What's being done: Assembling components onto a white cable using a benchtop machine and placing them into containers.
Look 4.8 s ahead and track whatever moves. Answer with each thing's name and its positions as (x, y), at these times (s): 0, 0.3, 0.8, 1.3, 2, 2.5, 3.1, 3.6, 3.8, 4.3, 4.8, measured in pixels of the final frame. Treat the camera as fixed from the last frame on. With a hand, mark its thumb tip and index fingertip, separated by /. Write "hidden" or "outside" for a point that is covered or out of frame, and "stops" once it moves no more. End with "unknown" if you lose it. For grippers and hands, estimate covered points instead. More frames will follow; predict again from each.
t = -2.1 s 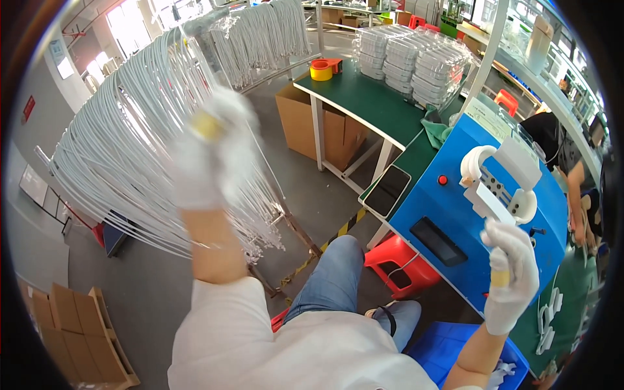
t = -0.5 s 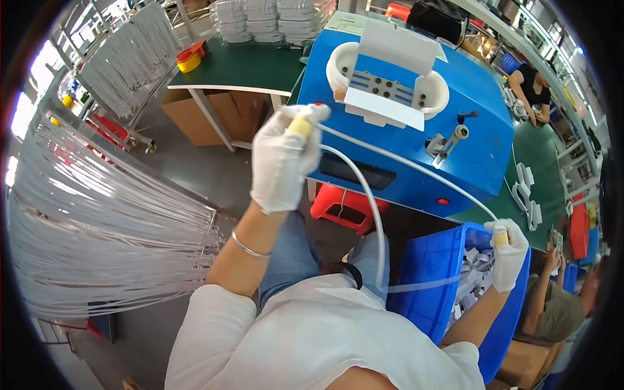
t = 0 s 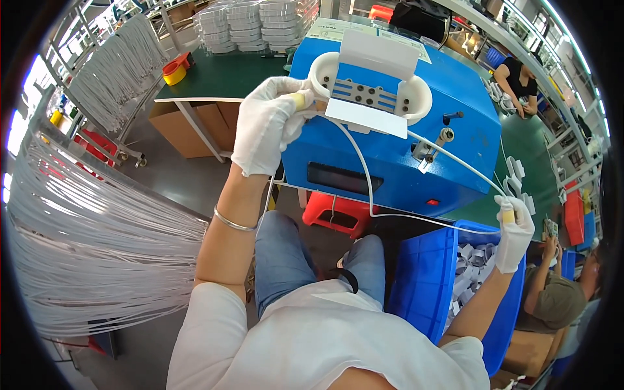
white cable: (405, 216) (394, 234) (408, 232) (461, 256) (443, 132) (383, 140) (395, 121) (408, 111) (307, 82) (423, 106) (414, 117)
white cardboard cable holder: (369, 105) (369, 105) (369, 105) (369, 105) (369, 105) (369, 105) (369, 105) (369, 105) (368, 88) (370, 98) (369, 101)
left hand: (306, 91)/(306, 88) (314, 98)/(310, 94) (262, 133)/(252, 104) (280, 227)/(289, 206) (346, 273)/(356, 258) (349, 274)/(355, 266) (366, 110)/(389, 98) (341, 37)/(360, 39) (308, 52)/(323, 49) (354, 64)/(358, 54) (348, 69)/(353, 51)
right hand: (507, 199)/(501, 198) (516, 190)/(508, 193) (510, 142)/(504, 139) (523, 173)/(518, 177) (485, 175)/(478, 193) (483, 180)/(474, 201) (477, 108)/(477, 104) (410, 32)/(409, 12) (413, 76)/(407, 62) (393, 52)/(383, 53) (384, 64)/(380, 55)

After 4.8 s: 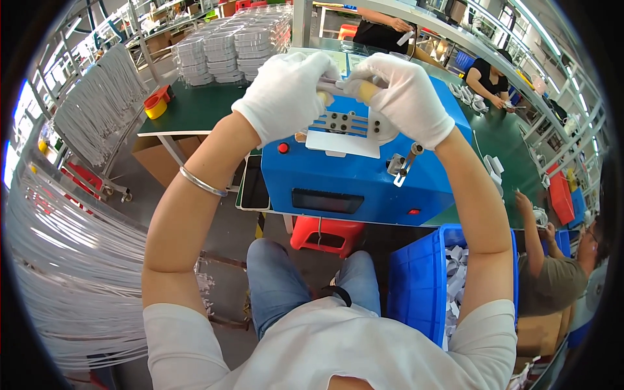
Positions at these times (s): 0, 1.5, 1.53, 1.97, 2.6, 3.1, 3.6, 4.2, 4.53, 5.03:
white cable: (387, 134) (285, 100) (281, 104) (486, 146) (488, 182) stops
white cardboard cable holder: (343, 125) (338, 126) (333, 131) (469, 122) (489, 176) stops
white cardboard cable holder: hidden hidden hidden hidden hidden (442, 257) (382, 149) (343, 119) (335, 123) (337, 124)
left hand: (322, 96)/(326, 79) (329, 151)/(347, 149) (327, 155)/(347, 150) (307, 246)/(295, 174) (324, 216)/(309, 184) (408, 237)/(435, 219) (336, 129)/(345, 95) (292, 89)/(297, 80) (286, 82)/(296, 84) (320, 145)/(327, 146)
right hand: (355, 89)/(350, 80) (363, 103)/(350, 87) (361, 102)/(347, 86) (491, 137)/(489, 143) (445, 253)/(445, 250) (451, 229)/(447, 226) (419, 167)/(409, 164) (396, 106)/(389, 98) (385, 97)/(378, 92) (355, 83)/(359, 89)

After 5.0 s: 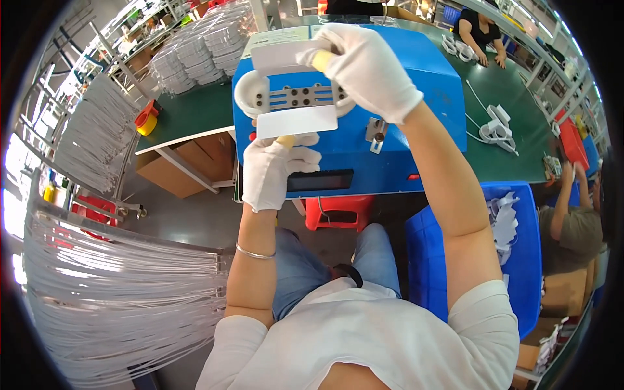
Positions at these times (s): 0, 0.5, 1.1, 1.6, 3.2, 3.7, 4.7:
white cable: (456, 90) (456, 90) (456, 90) (483, 129) (406, 263) (359, 250) (409, 221)
left hand: (286, 128)/(299, 126) (253, 274)/(252, 272) (257, 312)/(254, 309) (261, 283)/(260, 282) (202, 320)/(201, 319) (202, 323)/(204, 325) (261, 267)/(259, 261)
right hand: (302, 55)/(311, 61) (470, 84)/(465, 79) (419, 118)/(419, 117) (452, 169)/(452, 168) (479, 217)/(477, 214) (484, 214)/(470, 222) (470, 212)/(469, 203)

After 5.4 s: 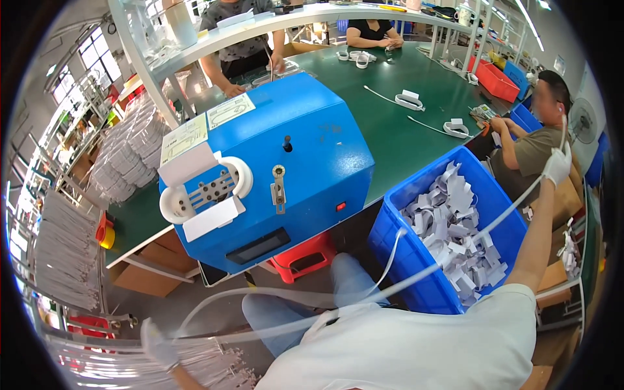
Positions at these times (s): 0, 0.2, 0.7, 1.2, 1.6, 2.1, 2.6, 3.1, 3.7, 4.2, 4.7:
white cable: (312, 320) (322, 356) (321, 296) (276, 339) (284, 288) (299, 279) (295, 250) (334, 270) (332, 143) (267, 174) (248, 204)
left hand: (155, 329)/(151, 319) (111, 362)/(108, 356) (290, 361)/(265, 338) (178, 260)/(181, 266) (169, 222)/(174, 225) (187, 220)/(181, 221) (160, 270)/(155, 260) (231, 336)/(233, 326) (312, 314)/(316, 303) (321, 309)/(322, 298) (329, 297)/(333, 285)
right hand: (553, 145)/(559, 139) (546, 145)/(550, 142) (350, 216)/(345, 213) (359, 209)/(360, 211) (378, 173)/(379, 178) (409, 143)/(410, 151) (365, 102)/(365, 107) (402, 100)/(401, 107) (373, 141)/(375, 147) (350, 172)/(358, 187) (336, 171)/(345, 191)

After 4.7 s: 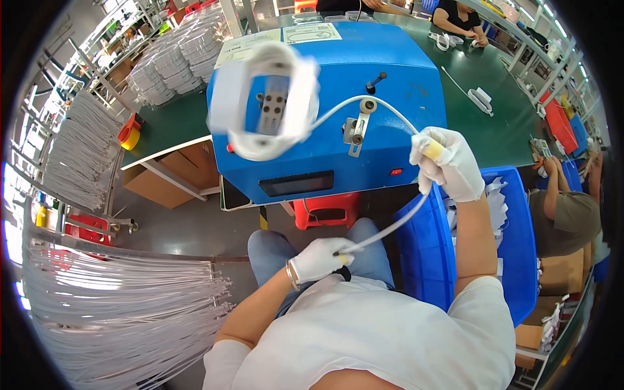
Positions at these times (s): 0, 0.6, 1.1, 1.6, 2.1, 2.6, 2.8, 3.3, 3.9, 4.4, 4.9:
white cable: (307, 132) (326, 90) (222, 112) (336, 88) (333, 100) (262, 124) (342, 88) (334, 95) (224, 109) (488, 123) (488, 123)
white cardboard cable holder: (263, 99) (263, 99) (264, 107) (278, 105) (285, 105) (291, 103) (293, 99) (292, 100) (287, 105) (488, 115) (488, 115)
left hand: (350, 260)/(358, 249) (267, 34)/(290, 29) (205, 88)/(218, 82) (248, 81)/(251, 72) (255, 90)/(255, 68) (251, 83)/(249, 71) (247, 81)/(249, 69) (220, 120)/(223, 101) (280, 150)/(291, 116) (268, 240)/(264, 200) (274, 226)/(268, 203)
right hand: (421, 132)/(421, 157) (336, 17)/(327, 10) (297, 68)/(282, 59) (277, 38)/(277, 49) (275, 70)/(270, 64) (286, 71)/(270, 64) (269, 61)/(274, 59) (284, 59)/(274, 63) (292, 74)/(282, 70) (501, 110)/(498, 115) (453, 238)/(456, 230)

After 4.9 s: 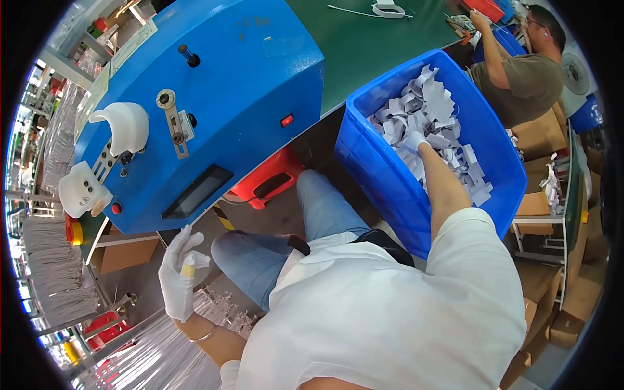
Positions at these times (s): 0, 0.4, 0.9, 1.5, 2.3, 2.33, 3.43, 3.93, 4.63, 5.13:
white cardboard cable holder: hidden (404, 89) (95, 181) (96, 175) stops
white cable: hidden hidden hidden hidden hidden hidden (144, 267) (261, 190) (245, 258) (255, 224)
left hand: (195, 249)/(186, 224) (226, 210)/(220, 179) (80, 183)/(67, 168) (100, 198)/(115, 194) (95, 360)/(100, 377) (94, 363)/(100, 379) (164, 300)/(151, 267) (115, 333)/(132, 323) (83, 209)/(91, 203) (99, 188)/(100, 190)
right hand: (413, 145)/(413, 136) (429, 71)/(425, 69) (134, 77)/(116, 48) (95, 104)/(101, 86) (120, 61)/(101, 43) (115, 68)/(95, 51) (165, 213)/(178, 210) (369, 53)/(356, 36) (347, 61)/(345, 72) (365, 25)/(361, 34)

